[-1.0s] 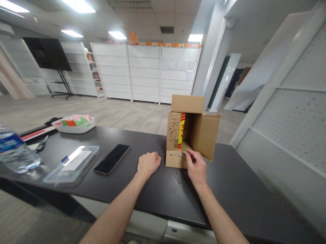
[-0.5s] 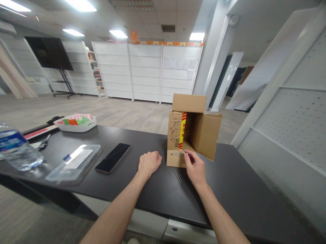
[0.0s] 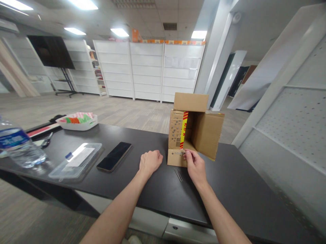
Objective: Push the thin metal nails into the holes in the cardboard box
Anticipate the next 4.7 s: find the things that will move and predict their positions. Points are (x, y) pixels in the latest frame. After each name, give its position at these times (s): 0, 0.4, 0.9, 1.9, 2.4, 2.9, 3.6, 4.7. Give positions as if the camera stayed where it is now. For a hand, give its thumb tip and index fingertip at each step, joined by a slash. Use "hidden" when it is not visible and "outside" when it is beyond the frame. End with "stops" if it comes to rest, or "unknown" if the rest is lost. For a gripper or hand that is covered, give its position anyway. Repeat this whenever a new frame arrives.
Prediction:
thin metal nail: (178, 176) (178, 176) (178, 176) (178, 176) (178, 176) (178, 176) hidden (170, 180)
right hand: (188, 152)/(184, 151) (186, 152)/(184, 151) (186, 153)/(184, 152) (186, 154)/(183, 154) (186, 155)/(185, 156) (186, 155)/(184, 157) (181, 172)/(174, 169) (174, 174)/(171, 179)

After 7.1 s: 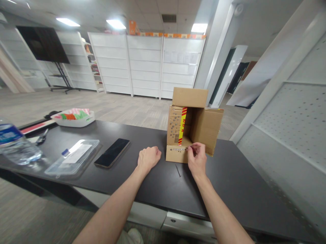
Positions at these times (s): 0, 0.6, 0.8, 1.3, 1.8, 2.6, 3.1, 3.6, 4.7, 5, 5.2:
thin metal nail: (178, 171) (178, 171) (178, 171) (178, 171) (178, 171) (178, 171) (178, 171) (178, 171) (174, 164) (173, 164) (174, 161)
right hand: (190, 148)/(193, 146) (190, 148)/(190, 148) (189, 149)/(188, 149) (189, 150)/(187, 150) (188, 150)/(187, 150) (187, 151)/(185, 152) (182, 154)/(180, 154) (175, 165)/(171, 165) (176, 165)/(176, 166) (176, 164)/(176, 165) (180, 160)/(179, 162)

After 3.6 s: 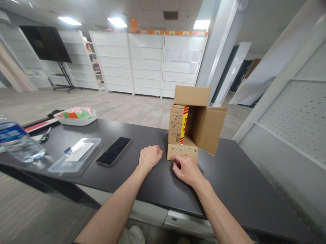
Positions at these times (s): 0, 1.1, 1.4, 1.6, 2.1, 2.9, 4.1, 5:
thin metal nail: (178, 167) (175, 163) (174, 163) (176, 160) (190, 150) (190, 150) stops
left hand: (159, 150)/(157, 153) (159, 150)/(157, 153) (159, 150)/(157, 153) (159, 150)/(157, 154) (159, 150)/(156, 153) (159, 150)/(156, 153) (161, 148)/(160, 143) (162, 148)/(159, 141)
right hand: (177, 164)/(173, 164) (177, 164)/(177, 165) (178, 163)/(177, 164) (181, 159)/(181, 161) (192, 152)/(191, 152) (193, 151)/(192, 150) (192, 149)/(188, 145) (191, 150)/(188, 149)

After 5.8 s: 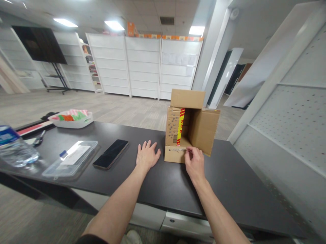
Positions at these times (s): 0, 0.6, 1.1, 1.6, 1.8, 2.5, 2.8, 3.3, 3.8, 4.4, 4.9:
right hand: (188, 152)/(186, 150) (187, 152)/(185, 150) (185, 154)/(183, 151) (176, 157)/(172, 151) (175, 158)/(172, 150) (175, 156)/(172, 150) (175, 152)/(173, 151) (173, 151)/(174, 151) (174, 150)/(173, 150) (173, 151)/(171, 151) (173, 152)/(170, 151)

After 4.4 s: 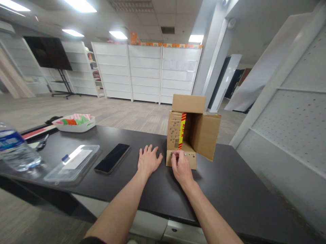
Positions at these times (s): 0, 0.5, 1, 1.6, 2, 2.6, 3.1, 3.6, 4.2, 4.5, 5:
thin metal nail: (174, 154) (173, 155) (171, 154) (166, 159) (163, 165) (164, 174) (165, 171) (166, 171) (172, 175) stops
right hand: (175, 156)/(173, 155) (175, 157)/(172, 155) (175, 156)/(171, 153) (169, 162)/(165, 160) (166, 167)/(163, 166) (167, 175)/(167, 177) (167, 171)/(168, 176) (167, 172)/(169, 176) (172, 163)/(172, 167) (177, 159)/(175, 158) (179, 159)/(177, 154)

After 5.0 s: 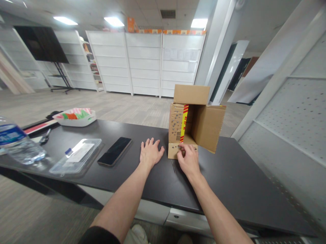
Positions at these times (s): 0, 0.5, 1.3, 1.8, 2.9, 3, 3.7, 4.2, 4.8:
thin metal nail: (179, 147) (177, 147) (177, 148) (177, 150) (177, 150) (177, 151) (175, 160) stops
right hand: (181, 151)/(178, 146) (180, 152)/(177, 148) (179, 151)/(178, 149) (178, 151)/(178, 150) (177, 152)/(178, 152) (177, 153)/(178, 152) (179, 159)/(177, 160) (182, 160)/(180, 161) (181, 166)/(179, 165)

